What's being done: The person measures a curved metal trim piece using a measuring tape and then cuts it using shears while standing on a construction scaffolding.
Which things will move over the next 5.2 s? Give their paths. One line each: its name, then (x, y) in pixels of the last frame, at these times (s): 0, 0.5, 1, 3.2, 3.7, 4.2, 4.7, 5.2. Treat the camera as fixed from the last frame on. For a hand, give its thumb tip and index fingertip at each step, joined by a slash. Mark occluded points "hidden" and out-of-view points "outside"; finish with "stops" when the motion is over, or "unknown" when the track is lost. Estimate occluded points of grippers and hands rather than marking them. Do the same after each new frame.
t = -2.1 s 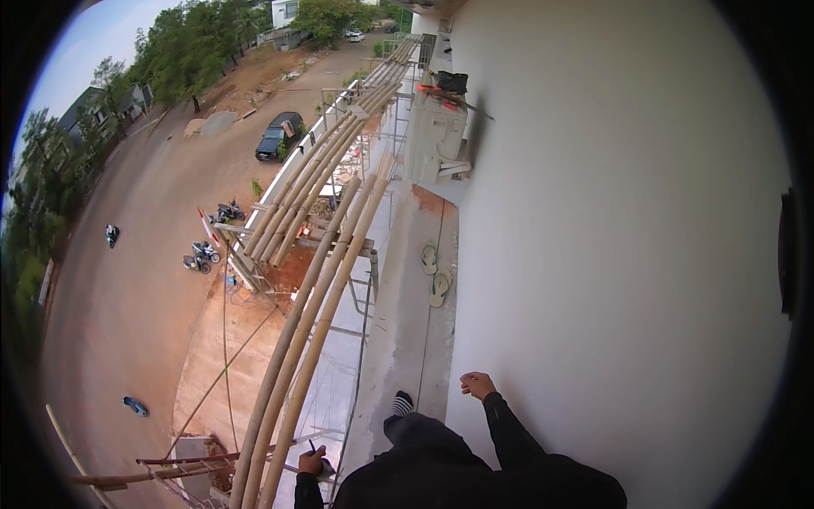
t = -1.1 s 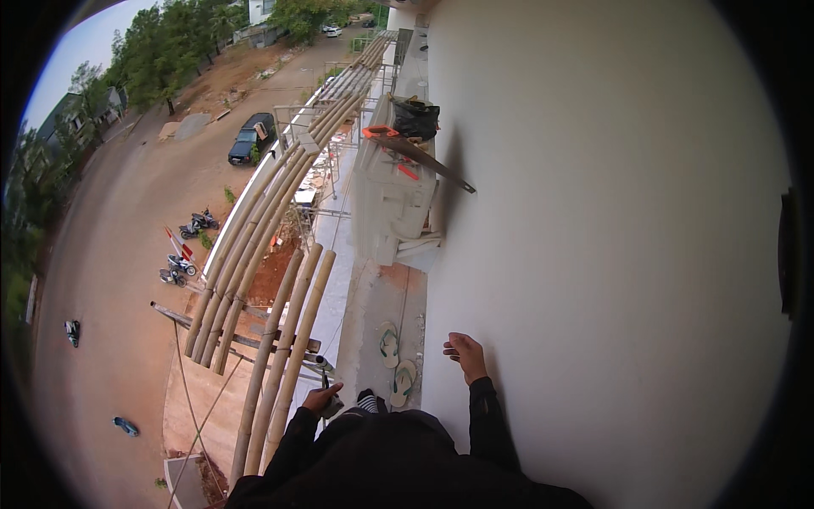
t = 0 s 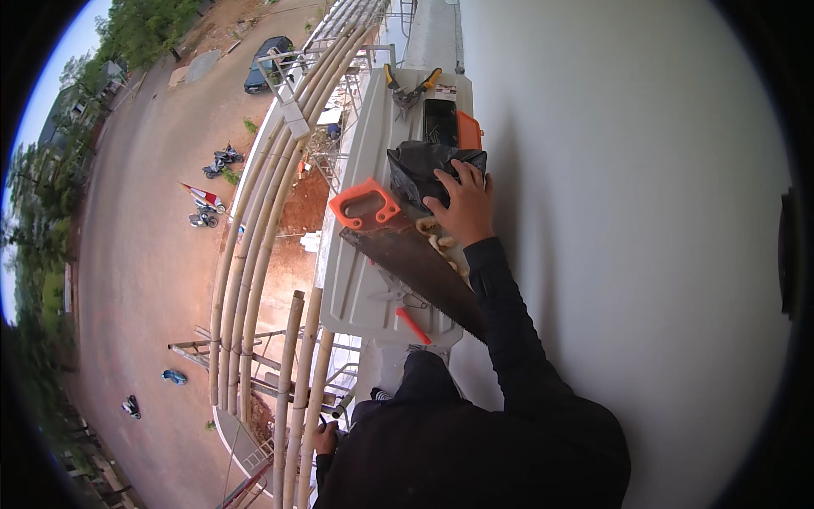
tape measure with green blade (bunched with a black marker): hidden hidden hidden hidden (393, 470) (424, 464) (443, 458) (427, 500)
metal shears with yellow and black handles: (408, 94) (408, 94) (409, 90) hidden hidden (308, 452) (320, 412) (336, 437)
left hand: (332, 420)/(335, 428) (334, 411)/(337, 419) (345, 432)/(346, 432) (367, 429)/(375, 432) (382, 473)/(391, 471) (414, 469)/(425, 463) (432, 464)/(441, 459) outside/(421, 503)
right hand: (432, 197)/(442, 171) (432, 217)/(436, 200) (424, 93)/(422, 91) unknown

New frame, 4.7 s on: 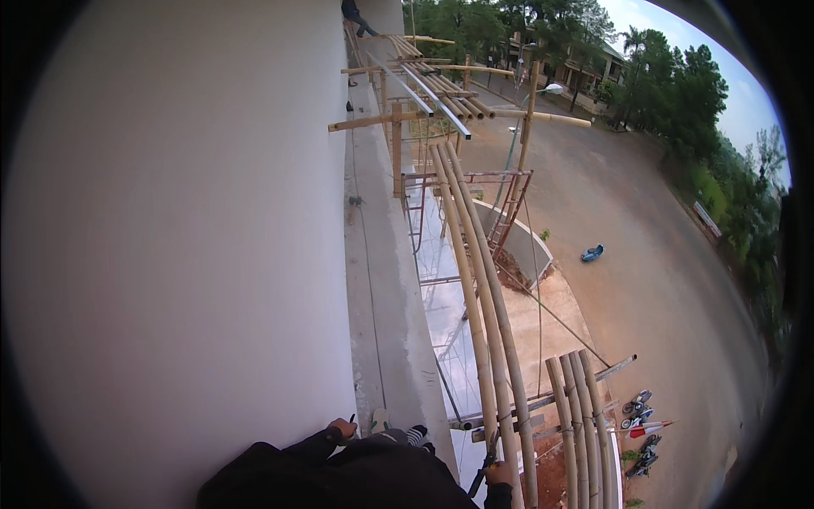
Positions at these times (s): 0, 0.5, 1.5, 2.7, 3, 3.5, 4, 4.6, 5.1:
tape measure with green blade (bunched with a black marker): (350, 435) (351, 395) (337, 266) hidden hidden (333, 90) (330, 85) (326, 80) (329, 75)
metal shears with yellow and black handles: (490, 458) (468, 443) (385, 207) (408, 95) (402, 99) (397, 101) (400, 100) (396, 100) (404, 102)
left hand: (360, 430)/(351, 430) (354, 377)/(356, 388) (338, 252)/(346, 262) (342, 178)/(342, 186) (340, 150)/(337, 156) (335, 83)/(336, 88) unknown
right hand: (483, 470)/(493, 468) (464, 455)/(471, 455) (386, 218)/(391, 221) (399, 102)/(408, 100) (397, 105)/(403, 102) stops

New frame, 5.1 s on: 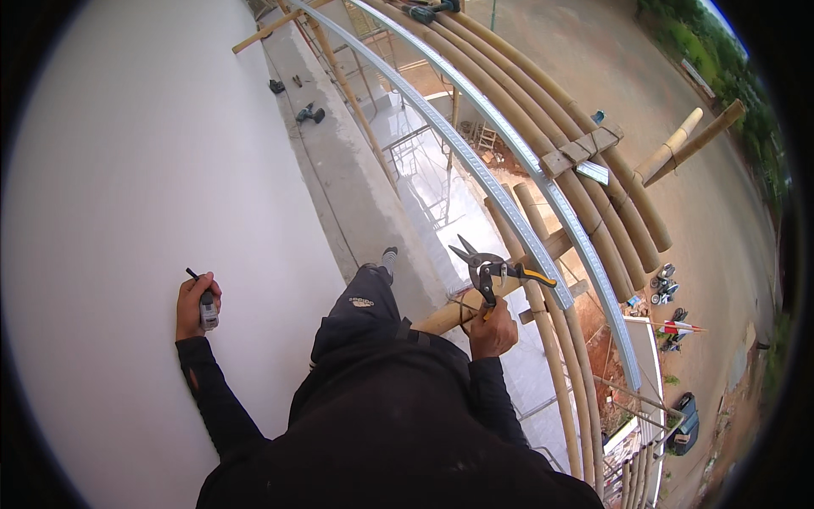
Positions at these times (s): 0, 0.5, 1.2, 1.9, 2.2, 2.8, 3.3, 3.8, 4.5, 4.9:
tape measure with green blade (bunched with a black marker): (207, 313) (360, 187) (354, 175) (307, 158) (306, 159) (305, 163) (291, 141) (253, 156) (261, 116) (270, 111)
metal shears with yellow and black handles: (490, 268) (505, 298) (512, 285) outside outside (475, 392) (428, 150) (475, 54) (503, 71) (514, 75)
left hand: (209, 271)/(215, 294) (379, 171)/(371, 183) (379, 169)/(368, 176) (323, 140)/(319, 148) (323, 142)/(317, 152) (325, 147)/(319, 158) (303, 124)/(300, 134) (255, 140)/(255, 147) (267, 103)/(266, 110) (279, 99)/(277, 107)
right hand: (485, 307)/(494, 300) (499, 321)/(506, 314) (500, 312)/(508, 311) outside outside (429, 370)/(436, 374) (396, 165)/(399, 160) (462, 61)/(470, 65) (495, 78)/(502, 76) (501, 83)/(512, 77)

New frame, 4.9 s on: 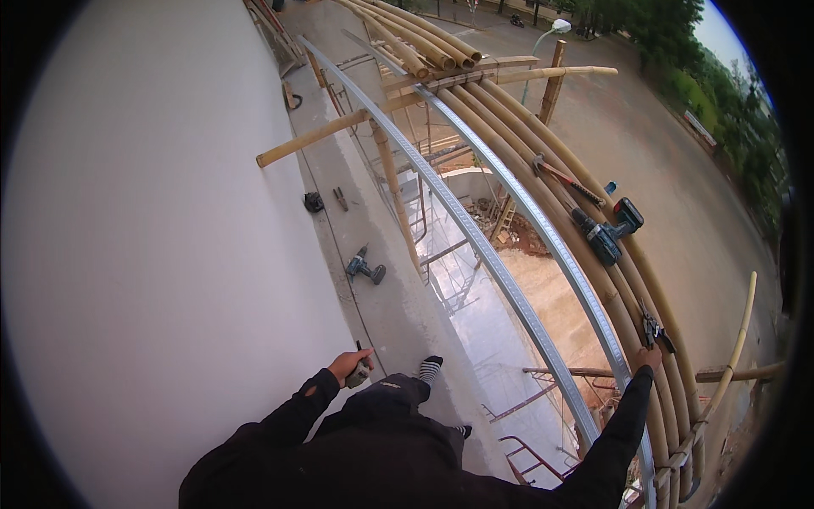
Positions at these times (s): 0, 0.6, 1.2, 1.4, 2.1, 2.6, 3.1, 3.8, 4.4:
tape measure with green blade (bunched with a black marker): (359, 374) (478, 368) (515, 410) (516, 427) (521, 466) (525, 453) (503, 443) (493, 438) (480, 417)
left hand: (369, 348)/(369, 366) (486, 341)/(495, 349) (519, 418)/(531, 406) (534, 428)/(539, 427) (501, 439)/(500, 438) (532, 450)/(526, 451) (508, 433)/(502, 434) (506, 443)/(496, 440) (495, 445)/(487, 433)
right hand: (645, 350)/(654, 339) (511, 378)/(512, 367) (521, 425)/(520, 417) (520, 439)/(531, 429) outside (567, 473)/(556, 469) outside outside outside

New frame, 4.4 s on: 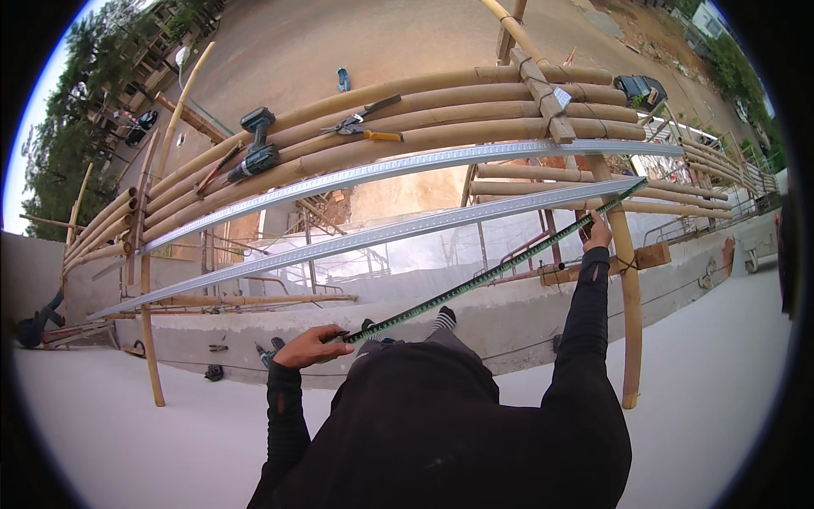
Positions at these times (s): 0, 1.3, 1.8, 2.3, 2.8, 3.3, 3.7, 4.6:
tape measure with green blade (bunched with a black marker): (333, 342) (238, 301) (204, 312) (188, 310) (177, 315) (178, 313) (177, 314) (198, 282)
left hand: (351, 346)/(348, 344) (247, 295)/(253, 296) (215, 307)/(222, 305) (196, 304)/(204, 300) (187, 307)/(193, 304) (187, 305)/(195, 301) (186, 305)/(192, 301) (208, 278)/(214, 278)
right hand: (594, 210)/(591, 213) (387, 234)/(393, 232) (407, 230)/(416, 226) (392, 241)/(399, 235) (380, 246)/(385, 242) (383, 243)/(390, 238) (378, 246)/(386, 241) (268, 264)/(278, 245)

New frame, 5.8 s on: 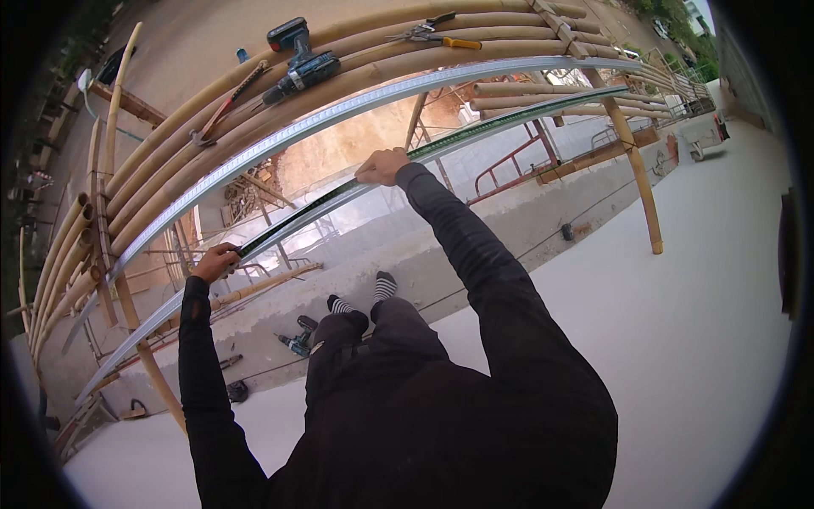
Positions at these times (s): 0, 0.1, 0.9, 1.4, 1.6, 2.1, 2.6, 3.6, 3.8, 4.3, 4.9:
tape measure with green blade (bunched with a black marker): (229, 260) (206, 277) (177, 298) (180, 296) (176, 297) (182, 291) (124, 344) (127, 346) stops
left hand: (232, 260)/(235, 257) (212, 275)/(215, 271) (186, 293)/(182, 294) (188, 290)/(183, 289) (186, 293)/(182, 293) (188, 291)/(183, 294) (135, 340)/(134, 341) (135, 343)/(132, 341) (135, 344)/(132, 341) (135, 345)/(132, 344) (134, 348)/(133, 350)
right hand: (356, 181)/(356, 178) (362, 177)/(362, 174) (383, 169)/(378, 164) (338, 177)/(332, 165) (222, 250)/(228, 235) (221, 268)/(236, 257) (235, 259)/(246, 252) (194, 270)/(195, 259) (158, 305)/(167, 288) (160, 323)/(172, 311) (183, 312)/(197, 302)

